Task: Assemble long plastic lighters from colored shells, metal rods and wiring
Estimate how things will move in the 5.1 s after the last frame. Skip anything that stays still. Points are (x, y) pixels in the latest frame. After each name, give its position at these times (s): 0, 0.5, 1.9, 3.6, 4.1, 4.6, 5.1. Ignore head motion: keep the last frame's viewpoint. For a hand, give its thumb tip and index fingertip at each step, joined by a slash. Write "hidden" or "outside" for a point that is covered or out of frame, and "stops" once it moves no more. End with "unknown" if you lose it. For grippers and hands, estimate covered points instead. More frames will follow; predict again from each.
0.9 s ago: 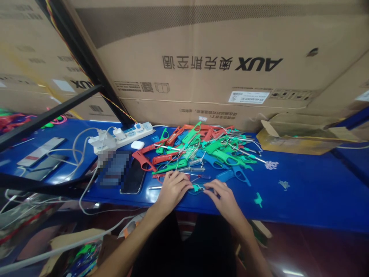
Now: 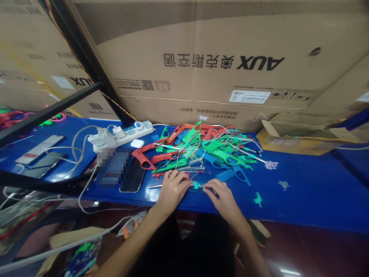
left hand: (193, 183)/(193, 183) (193, 190)/(195, 182) (183, 187)/(184, 186) unknown
right hand: (205, 188)/(203, 189) (204, 193)/(195, 187) (202, 194)/(196, 191) (223, 181)/(218, 182) (222, 180)/(218, 182) (252, 185)/(245, 184) (276, 166)/(276, 168)

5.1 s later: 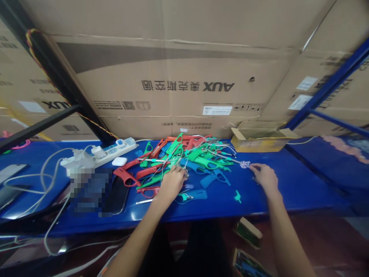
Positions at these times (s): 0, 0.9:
left hand: (186, 176)/(187, 178) (180, 201)/(179, 198)
right hand: (249, 165)/(250, 167) (209, 182)/(208, 182)

